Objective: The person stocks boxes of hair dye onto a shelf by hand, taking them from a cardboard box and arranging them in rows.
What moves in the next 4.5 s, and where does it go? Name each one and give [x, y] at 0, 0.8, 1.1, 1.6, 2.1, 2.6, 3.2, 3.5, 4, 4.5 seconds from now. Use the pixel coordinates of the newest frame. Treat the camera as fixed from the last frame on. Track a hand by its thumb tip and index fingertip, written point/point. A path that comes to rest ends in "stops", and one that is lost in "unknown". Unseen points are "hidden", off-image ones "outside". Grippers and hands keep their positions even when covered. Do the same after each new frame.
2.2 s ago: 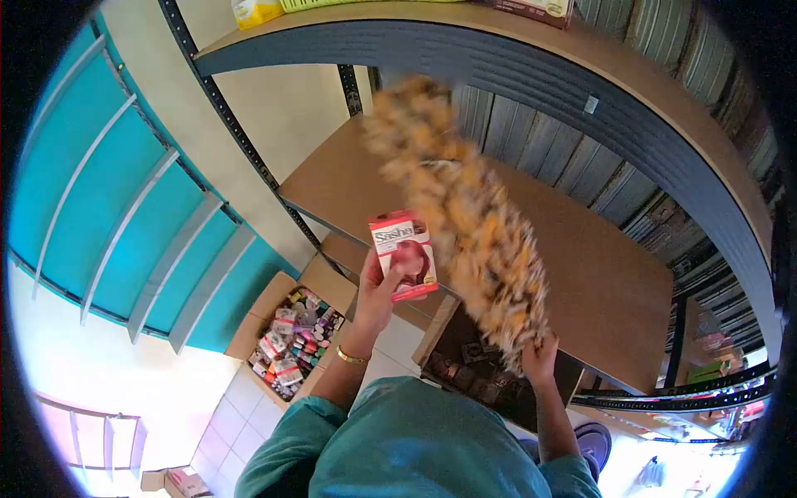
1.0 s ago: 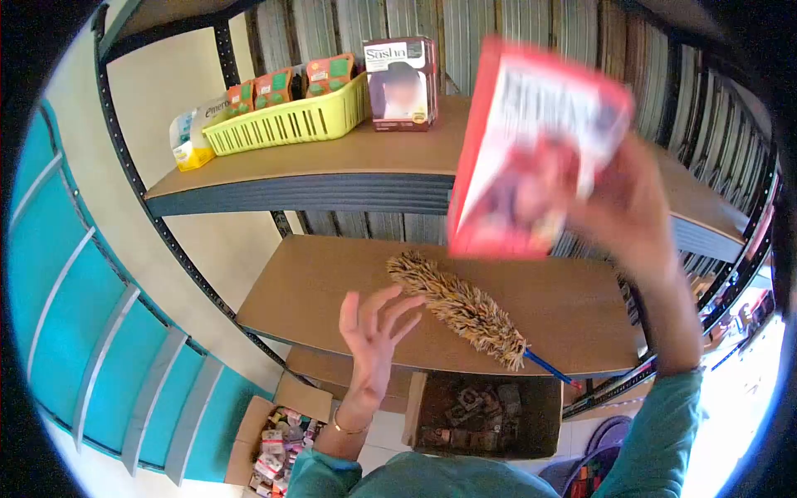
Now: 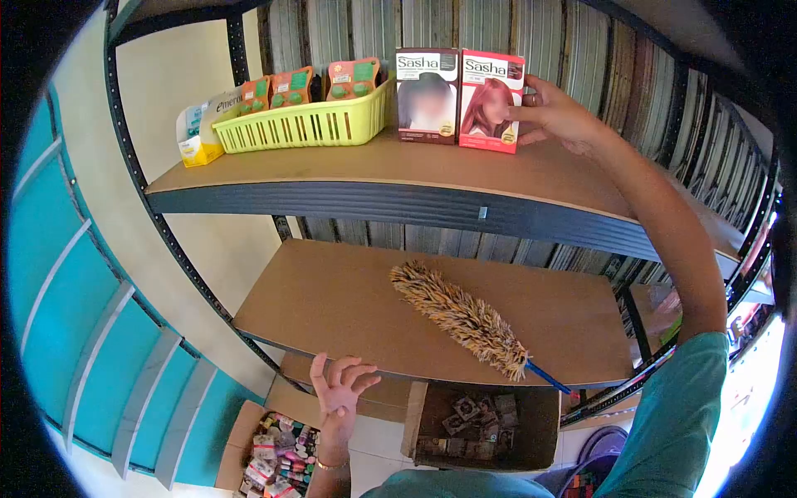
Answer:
feather duster with blue handle: [467, 322] [467, 322] [467, 322] [467, 322] [467, 322] [467, 322] [467, 322] [467, 322] [440, 328] [380, 369]
grey Sasha hair dye box: hidden hidden hidden hidden hidden hidden [455, 466] [408, 454] [328, 421] [302, 427]
left hand: [346, 409]/[323, 352] [334, 414]/[328, 364] [356, 397]/[361, 382] [415, 450]/[423, 437] [416, 454]/[425, 438] [411, 458]/[419, 445] [439, 453]/[448, 445] [389, 443]/[430, 444] [299, 413]/[335, 397] [300, 437]/[310, 408]
right hand: [500, 108]/[503, 84] [531, 96]/[540, 68] [598, 357]/[585, 331] [496, 464]/[493, 461] [481, 445]/[478, 439] [457, 445]/[452, 439] [478, 464]/[472, 457] [455, 440]/[442, 432] [488, 378]/[496, 360] [449, 455]/[452, 435]

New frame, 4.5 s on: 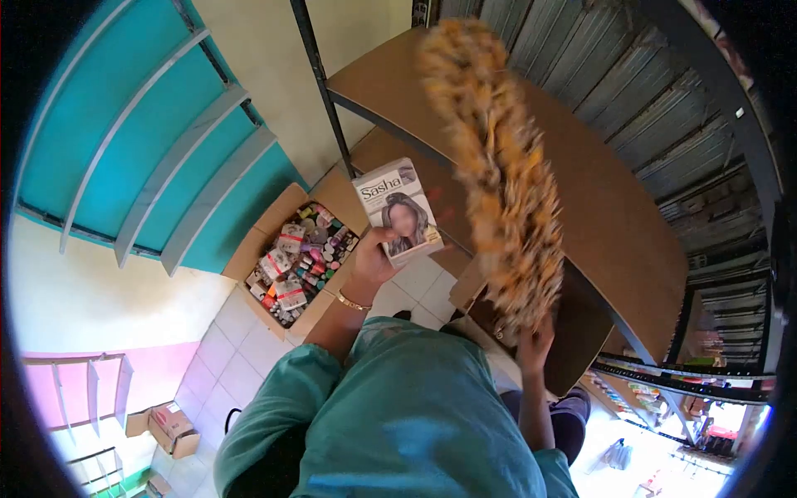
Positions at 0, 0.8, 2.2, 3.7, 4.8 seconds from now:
feather duster with blue handle: [504, 187] [449, 206] [494, 181] [576, 183] [595, 192]
grey Sasha hair dye box: [397, 212] [367, 197] [372, 204] [456, 207] hidden
left hand: [390, 224]/[417, 190] [331, 218]/[364, 180] [333, 191]/[390, 175] [439, 196]/[453, 191] [602, 178]/[595, 151]
right hand: [519, 325]/[533, 304] [514, 316]/[524, 297] [530, 308]/[543, 284] [597, 248]/[611, 236] unknown

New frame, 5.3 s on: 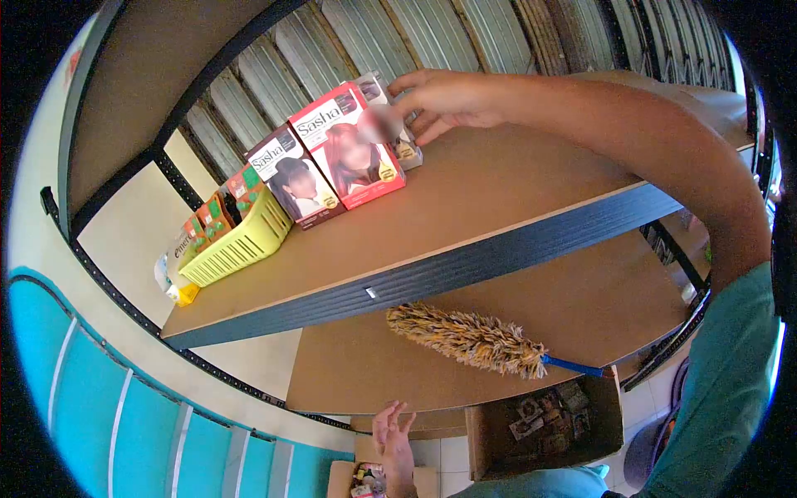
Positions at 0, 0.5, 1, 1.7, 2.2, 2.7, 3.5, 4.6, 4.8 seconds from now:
left hand: [395, 427]/[393, 408] [398, 428]/[392, 413] [403, 430]/[393, 415] [400, 428]/[393, 413] [398, 431]/[391, 416] [397, 433]/[393, 418] [480, 466]/[478, 451] [449, 480]/[443, 466] [447, 480]/[442, 466]
right hand: [384, 111]/[389, 100] [376, 86]/[378, 104] [373, 95]/[381, 121] [369, 86]/[374, 129] [374, 111]/[365, 134] [376, 107]/[366, 129] [555, 447]/[553, 443] [566, 401]/[570, 398] [569, 401]/[565, 399]

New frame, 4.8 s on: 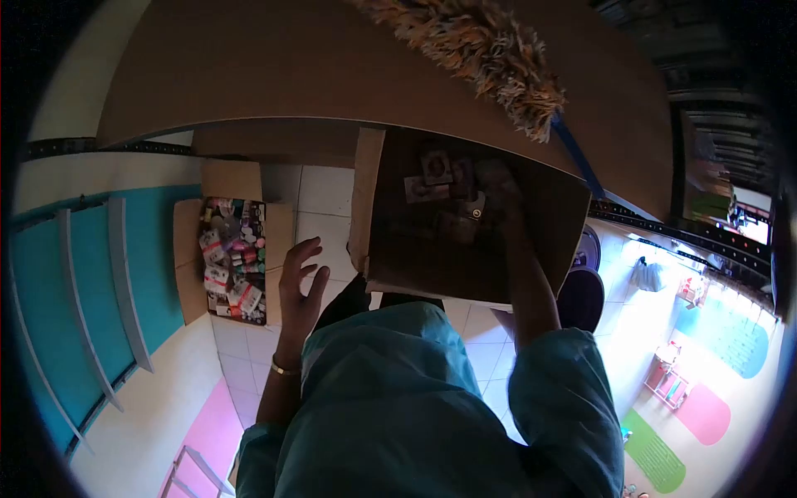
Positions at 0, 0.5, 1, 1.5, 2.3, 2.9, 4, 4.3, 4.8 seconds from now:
feather duster with blue handle: [479, 52] [479, 52] outside [233, 257] [235, 212] [201, 208] [222, 263] [203, 318] [331, 331]
grey Sasha hair dye box: hidden [318, 277] [176, 307] [154, 332] [154, 302] [110, 375] [132, 323] [138, 293] [154, 237]
left hand: [325, 269]/[317, 242] [273, 291]/[332, 221] [129, 313]/[152, 239] [119, 323]/[127, 263] [191, 343]/[150, 281] [106, 399]/[67, 311] [120, 325]/[112, 305] [133, 337]/[135, 282] [166, 235]/[162, 203]
right hand: [500, 186]/[492, 180] [371, 316]/[366, 309] [467, 69]/[491, 19] [409, 297]/[392, 271] [472, 302]/[455, 267] [386, 329]/[382, 285] [408, 315]/[399, 291] [416, 346]/[398, 307] [476, 326]/[485, 279]

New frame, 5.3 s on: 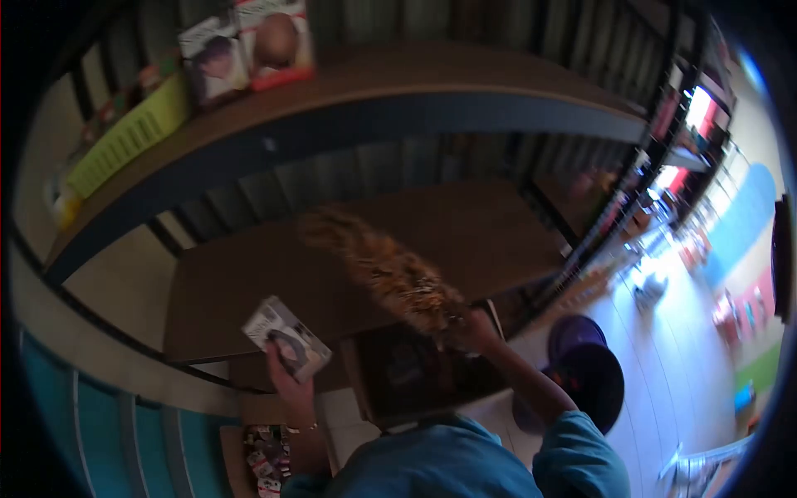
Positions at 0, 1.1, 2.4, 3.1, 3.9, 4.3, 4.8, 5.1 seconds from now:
feather duster with blue handle: [392, 276] [406, 264] stops
grey Sasha hair dye box: [288, 340] outside [309, 30] [304, 35] stops
left hand: [264, 348]/[275, 332] [225, 323]/[205, 265] [225, 325]/[219, 309] [224, 323]/[220, 310] [218, 334]/[217, 321] [222, 337]/[218, 325] [229, 339]/[222, 324] [228, 341]/[222, 327]
right hand: [449, 332]/[447, 302] outside outside/[297, 15] outside/[295, 18] stops

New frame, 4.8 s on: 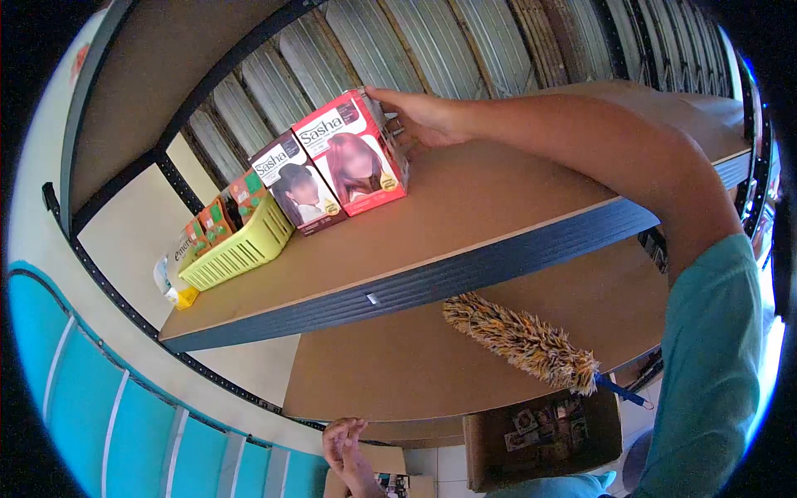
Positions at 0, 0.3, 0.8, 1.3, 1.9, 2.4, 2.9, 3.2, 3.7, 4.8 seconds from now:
left hand: [349, 440]/[344, 425] [348, 439]/[344, 426] [349, 437]/[345, 425] [350, 438]/[346, 425] [351, 445]/[348, 429] [475, 452]/[471, 440] [476, 466]/[469, 441] [465, 468]/[470, 444] [462, 472]/[468, 446] [462, 471]/[456, 443]
right hand: [367, 90]/[368, 116] [371, 90]/[373, 115] [370, 96]/[371, 117] [371, 96]/[372, 121] [378, 81]/[386, 100] [685, 356]/[685, 305] [555, 486]/[550, 477] [548, 493]/[542, 489] outside/[526, 487] [511, 475]/[512, 468]

